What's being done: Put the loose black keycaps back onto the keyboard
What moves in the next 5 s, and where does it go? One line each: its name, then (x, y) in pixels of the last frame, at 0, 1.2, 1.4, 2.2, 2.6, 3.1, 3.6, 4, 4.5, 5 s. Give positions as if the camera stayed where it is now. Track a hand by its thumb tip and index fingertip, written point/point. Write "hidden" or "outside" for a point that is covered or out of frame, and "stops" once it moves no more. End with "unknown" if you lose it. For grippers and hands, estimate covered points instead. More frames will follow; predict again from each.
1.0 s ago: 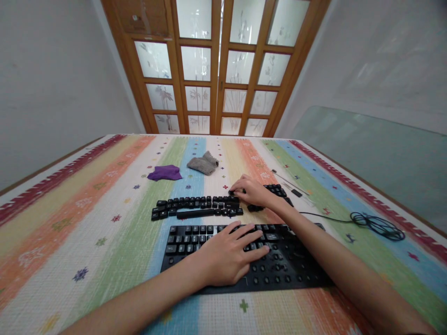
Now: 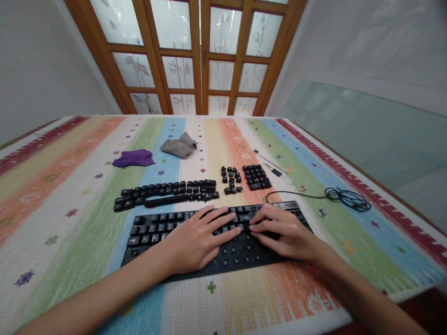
wide black keycap: (127, 192) (127, 192) (127, 192) (127, 192) (127, 192) (127, 192) (127, 192) (126, 194) (127, 193) (112, 185)
left hand: (220, 246)/(241, 232) (220, 248)/(241, 232) (220, 248)/(241, 232) (209, 225)/(222, 210) (123, 173)/(131, 165) (110, 182)/(120, 184) (120, 190)/(126, 190) (121, 193)/(127, 192) (123, 190)/(127, 192) (106, 187)/(111, 185)
right hand: (256, 232)/(251, 235) (257, 231)/(249, 233) (255, 231)/(250, 235) (263, 211)/(254, 207) (209, 245)/(198, 231) (167, 275)/(148, 233) (168, 273)/(148, 235) (167, 266)/(149, 238) unknown

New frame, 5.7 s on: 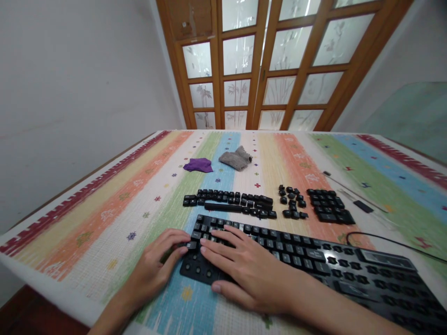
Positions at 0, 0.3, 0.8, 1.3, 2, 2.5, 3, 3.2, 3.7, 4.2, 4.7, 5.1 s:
small black keycap: (200, 193) (200, 193) (200, 193) (200, 193) (200, 193) (200, 193) (200, 193) (200, 193) (200, 193) (199, 190) (190, 182) (202, 239)
left hand: (184, 249)/(192, 244) (184, 247)/(194, 242) (184, 245)/(194, 240) (184, 245)/(194, 242) (184, 244)/(194, 241) (184, 245)/(193, 243) (187, 250)/(196, 247) (187, 251)/(198, 247) (186, 220)/(193, 218) (200, 189)/(199, 192) (202, 185)/(196, 187) (207, 245)/(205, 242)
right hand: (213, 293)/(199, 253) (211, 296)/(197, 256) (209, 298)/(196, 261) (210, 293)/(197, 260) (211, 293)/(196, 260) (212, 290)/(196, 261) (209, 296)/(195, 260) (208, 297)/(196, 259) (209, 308)/(195, 267) (218, 323)/(205, 281) (229, 302)/(215, 273) (220, 265)/(212, 253)

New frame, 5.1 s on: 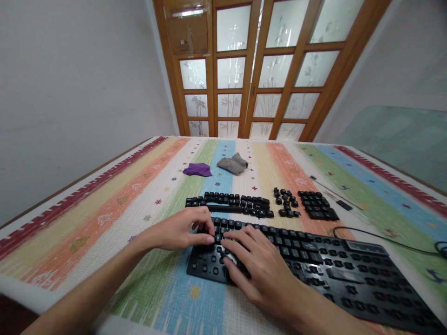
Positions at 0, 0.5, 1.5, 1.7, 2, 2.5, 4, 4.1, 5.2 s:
small black keycap: (209, 236) (212, 245) (212, 242) (211, 242) (212, 242) (210, 240) (211, 246) (211, 246) hidden
small black keycap: (207, 195) (207, 195) (207, 195) (207, 195) (207, 195) (207, 195) (205, 190) (205, 195) (237, 213)
left hand: (215, 240)/(212, 239) (214, 247)/(213, 247) (212, 245)/(213, 249) (211, 243)/(211, 246) (213, 244)/(208, 242) (212, 244)/(209, 240) (210, 241)/(208, 243) (210, 241)/(209, 244) (212, 236)/(215, 239)
right hand: (229, 258)/(220, 248) (218, 252)/(216, 254) (219, 244)/(216, 247) (219, 242)/(216, 246) (219, 243)/(215, 245) (216, 240)/(214, 242) (202, 193)/(202, 194) (201, 199)/(202, 200) (238, 214)/(234, 219)

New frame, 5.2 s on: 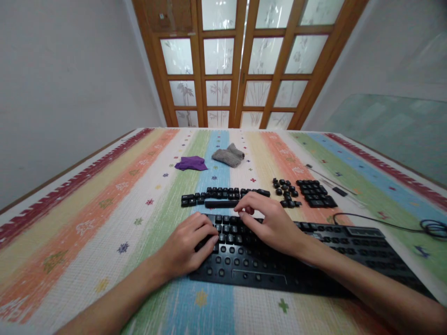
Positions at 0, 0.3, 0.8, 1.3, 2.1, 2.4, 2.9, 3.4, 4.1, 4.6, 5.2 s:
small black keycap: (242, 212) (238, 220) (231, 234) (224, 249) (222, 247) (222, 248) (222, 250) (223, 245) (223, 240) (224, 241) (224, 248)
left hand: (215, 239)/(218, 242) (211, 238)/(219, 240) (213, 240)/(220, 242) (218, 254)/(225, 243) (224, 256)/(223, 244) (227, 259)/(221, 248) (229, 264)/(218, 252) (222, 251)/(220, 241) (216, 244)/(223, 235) (217, 245)/(224, 236) (219, 252)/(225, 247)
right hand: (243, 213)/(239, 218) outside/(271, 327) (254, 311)/(250, 317) (227, 257)/(225, 247) (227, 248)/(222, 230) (227, 247)/(221, 234) (225, 246)/(214, 241) (228, 251)/(221, 235) (228, 252)/(230, 234) (229, 251)/(228, 235) (228, 253)/(229, 252)

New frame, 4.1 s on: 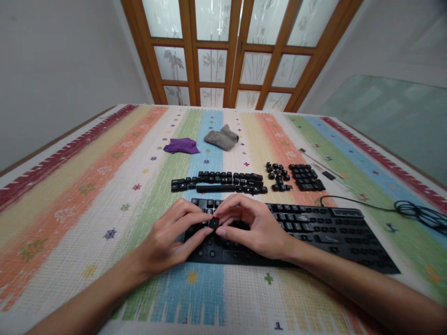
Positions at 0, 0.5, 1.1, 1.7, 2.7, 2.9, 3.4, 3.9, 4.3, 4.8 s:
left hand: (206, 227)/(214, 218) (208, 228)/(215, 220) (210, 234)/(216, 229) (209, 234)/(213, 233) (209, 235)/(214, 230) stops
right hand: (218, 235)/(221, 218) (220, 233)/(219, 219) (219, 235)/(219, 233) (218, 235)/(219, 234) (219, 235)/(219, 232) (218, 236)/(217, 230) (218, 233)/(217, 230) (218, 235)/(217, 231) (218, 235)/(217, 233) (219, 234)/(221, 238)

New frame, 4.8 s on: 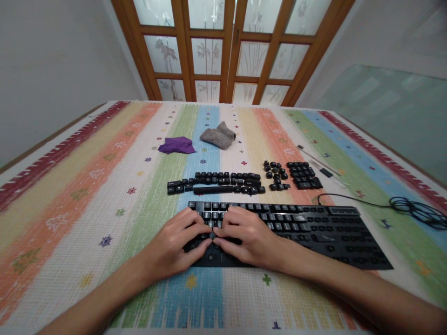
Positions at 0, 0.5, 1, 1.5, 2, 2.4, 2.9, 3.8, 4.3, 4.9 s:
small black keycap: (212, 235) (212, 235) (213, 237) (213, 236) (212, 238) (212, 235) (212, 234) (211, 234) (213, 231) (199, 220)
left hand: (207, 237)/(212, 234) (208, 237)/(214, 238) (207, 237)/(212, 239) (206, 238)/(212, 234) (207, 238)/(211, 234) (207, 237)/(211, 234) (205, 235)/(211, 232) (205, 236)/(210, 231) (205, 239)/(216, 232) (203, 228)/(201, 217)
right hand: (216, 239)/(219, 242) (217, 239)/(220, 241) (218, 238)/(224, 244) (218, 239)/(218, 238) (217, 239)/(218, 240) (217, 240)/(218, 239) (218, 239)/(216, 238) (219, 237)/(215, 236) (215, 236)/(218, 230) (222, 237)/(218, 234)

